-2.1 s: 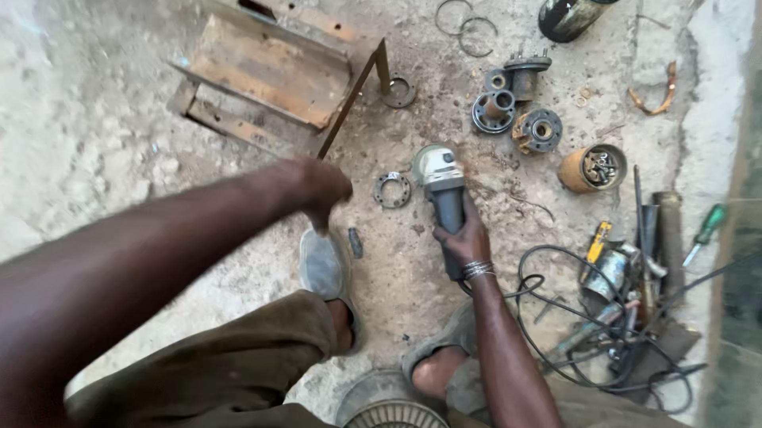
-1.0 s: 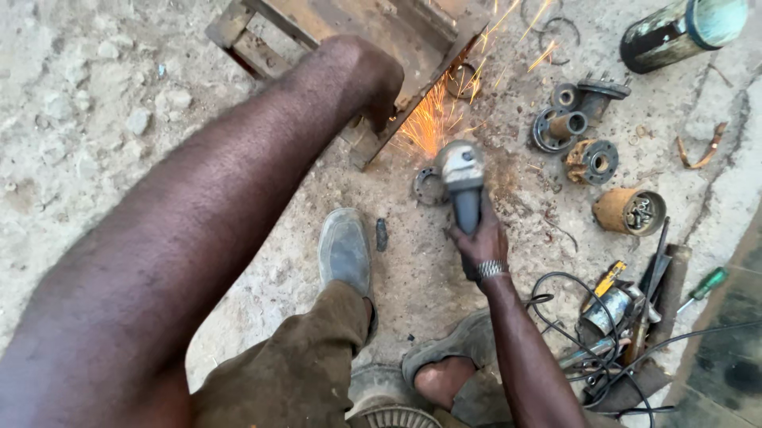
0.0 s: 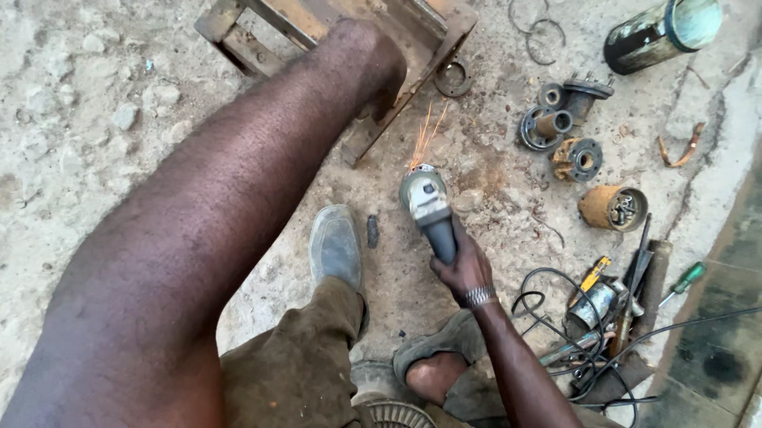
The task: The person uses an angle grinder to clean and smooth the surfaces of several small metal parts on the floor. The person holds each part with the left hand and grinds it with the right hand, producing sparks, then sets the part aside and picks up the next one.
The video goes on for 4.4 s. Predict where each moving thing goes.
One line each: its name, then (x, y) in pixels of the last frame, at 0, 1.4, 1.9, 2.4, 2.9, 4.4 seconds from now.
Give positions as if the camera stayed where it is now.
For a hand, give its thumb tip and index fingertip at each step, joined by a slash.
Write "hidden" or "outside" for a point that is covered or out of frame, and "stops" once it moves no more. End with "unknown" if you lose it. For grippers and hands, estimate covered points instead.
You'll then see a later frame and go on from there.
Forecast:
angle grinder: (435, 222) (455, 241) (463, 237) (470, 232) (475, 227) (510, 253)
left hand: (379, 125)/(366, 108) (382, 122)/(365, 111) (386, 121)/(367, 111) (388, 123)/(365, 113) (389, 125)/(366, 118) (391, 236)/(401, 220)
right hand: (434, 261)/(456, 209) (449, 276)/(475, 226) (458, 275)/(487, 222) (467, 270)/(494, 217) (468, 262)/(498, 217) (498, 284)/(529, 245)

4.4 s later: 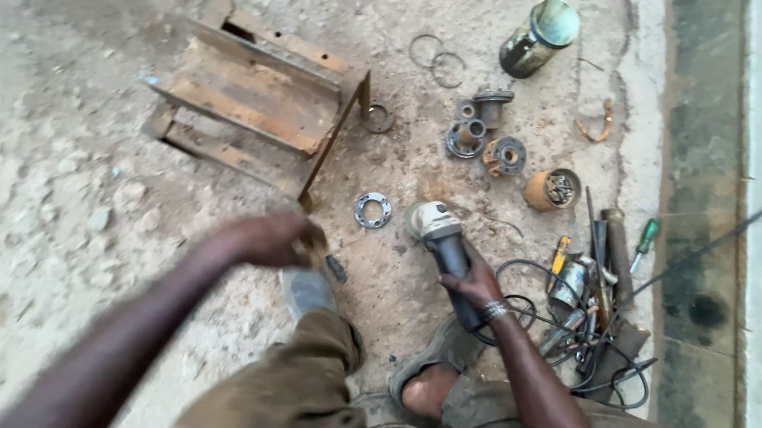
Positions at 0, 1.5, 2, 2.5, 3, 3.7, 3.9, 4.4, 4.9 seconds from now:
angle grinder: (445, 247) (414, 219) (395, 233) (388, 235) (380, 216) (439, 207) (451, 210) (414, 212) (384, 209)
metal ring with bolt holes: (373, 210) (373, 210) (373, 210) (373, 210) (373, 210) (361, 206) (368, 198) (353, 183) (353, 183)
left hand: (316, 264)/(325, 247) (321, 227)/(324, 215) (320, 229)/(321, 213) (319, 229)/(321, 214) (319, 231)/(320, 215) (356, 228)/(362, 214) (361, 213)/(366, 205) (345, 227)/(342, 214) (342, 240)/(342, 225)
right hand: (441, 279)/(461, 236) (412, 254)/(433, 212) (400, 268)/(415, 218) (392, 274)/(408, 222) (384, 250)/(396, 199) (428, 237)/(445, 206) (438, 238)/(459, 202) (407, 244)/(432, 202) (384, 243)/(401, 198)

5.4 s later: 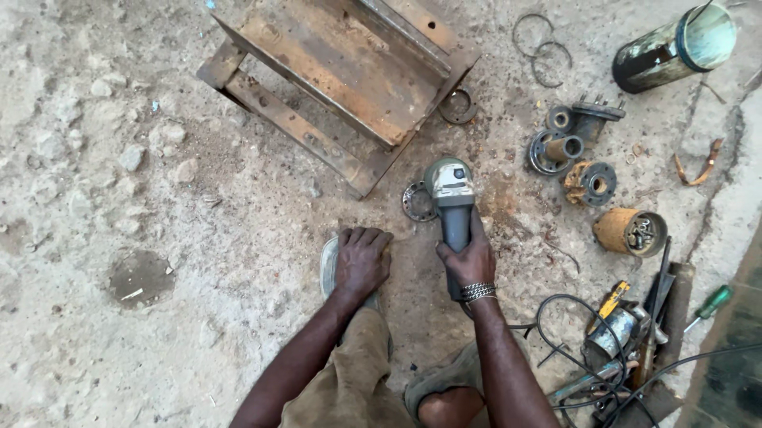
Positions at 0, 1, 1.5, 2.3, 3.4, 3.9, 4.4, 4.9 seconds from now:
angle grinder: (454, 214) (442, 221) (451, 223) (458, 235) (444, 240) (477, 240) (440, 228) (442, 228)
metal ring with bolt holes: (420, 202) (420, 202) (420, 202) (416, 213) (392, 196) (397, 196) (410, 210) (410, 210)
left hand: (386, 252)/(390, 235) (386, 252)/(390, 238) (385, 253)/(388, 236) (402, 242)/(394, 214) (389, 248)/(388, 231) (396, 232)/(403, 211) (392, 260)/(392, 236) (388, 256)/(388, 242)
right hand: (439, 247)/(476, 203) (429, 257)/(467, 211) (433, 257)/(475, 219) (443, 269)/(482, 229) (424, 271)/(470, 235) (454, 269)/(498, 236) (426, 261)/(463, 218) (425, 263)/(463, 222)

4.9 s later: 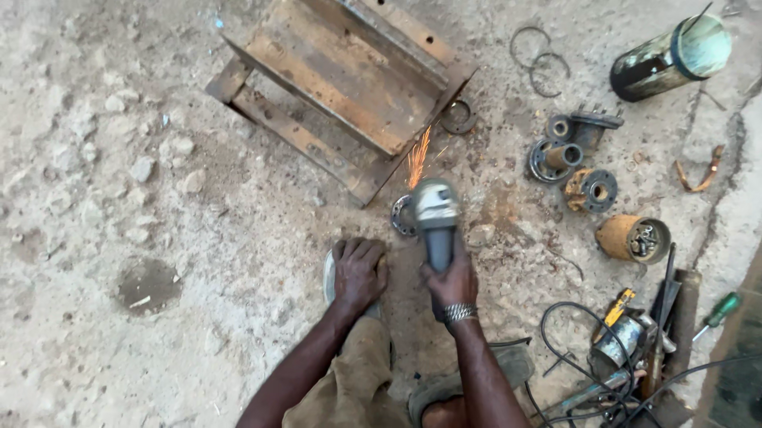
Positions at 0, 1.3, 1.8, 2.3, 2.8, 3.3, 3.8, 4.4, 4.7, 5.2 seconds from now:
angle grinder: (438, 233) (475, 247) (473, 252) (440, 250) (452, 249) (433, 251) (435, 252) (481, 251) (512, 265) (476, 263)
metal ring with bolt holes: (407, 215) (404, 220) (418, 232) (415, 232) (415, 232) (415, 232) (415, 232) (415, 232) (418, 228) (414, 225)
left hand: (385, 260)/(385, 247) (381, 248)/(395, 225) (417, 258)/(406, 231) (394, 270)/(393, 260) (393, 271)/(392, 257) (394, 270)/(390, 258) (392, 269)/(390, 257) (395, 272)/(406, 250) (409, 238)/(414, 224) (402, 247)/(407, 221)
right hand: (422, 268)/(459, 227) (456, 274)/(494, 242) (454, 283)/(491, 247) (429, 284)/(466, 237) (434, 282)/(472, 238) (429, 289)/(458, 243) (429, 290)/(460, 241) (463, 283)/(500, 246) (491, 288)/(517, 258) (458, 293)/(487, 259)

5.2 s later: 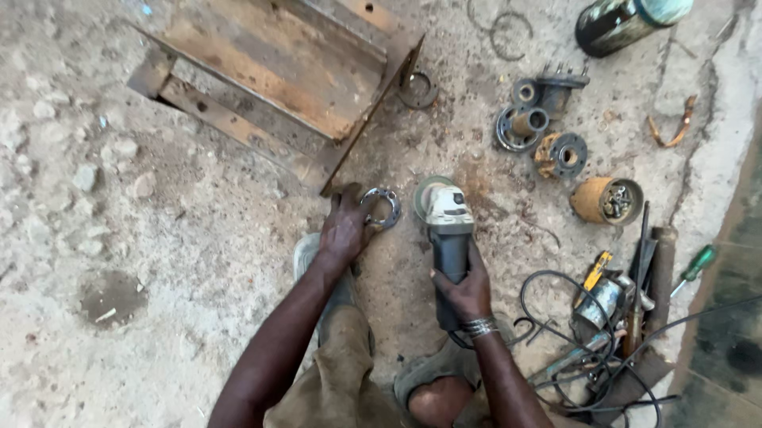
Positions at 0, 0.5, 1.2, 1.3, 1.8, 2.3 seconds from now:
angle grinder: (450, 240) (430, 240) (427, 241) (427, 241) (427, 225) (425, 217)
left hand: (374, 230)/(376, 203) (377, 227)/(369, 214) stops
right hand: (433, 273)/(461, 234) (418, 274)/(449, 232) (416, 275)/(448, 232) (416, 276)/(449, 232) (419, 260)/(447, 212) (420, 252)/(445, 201)

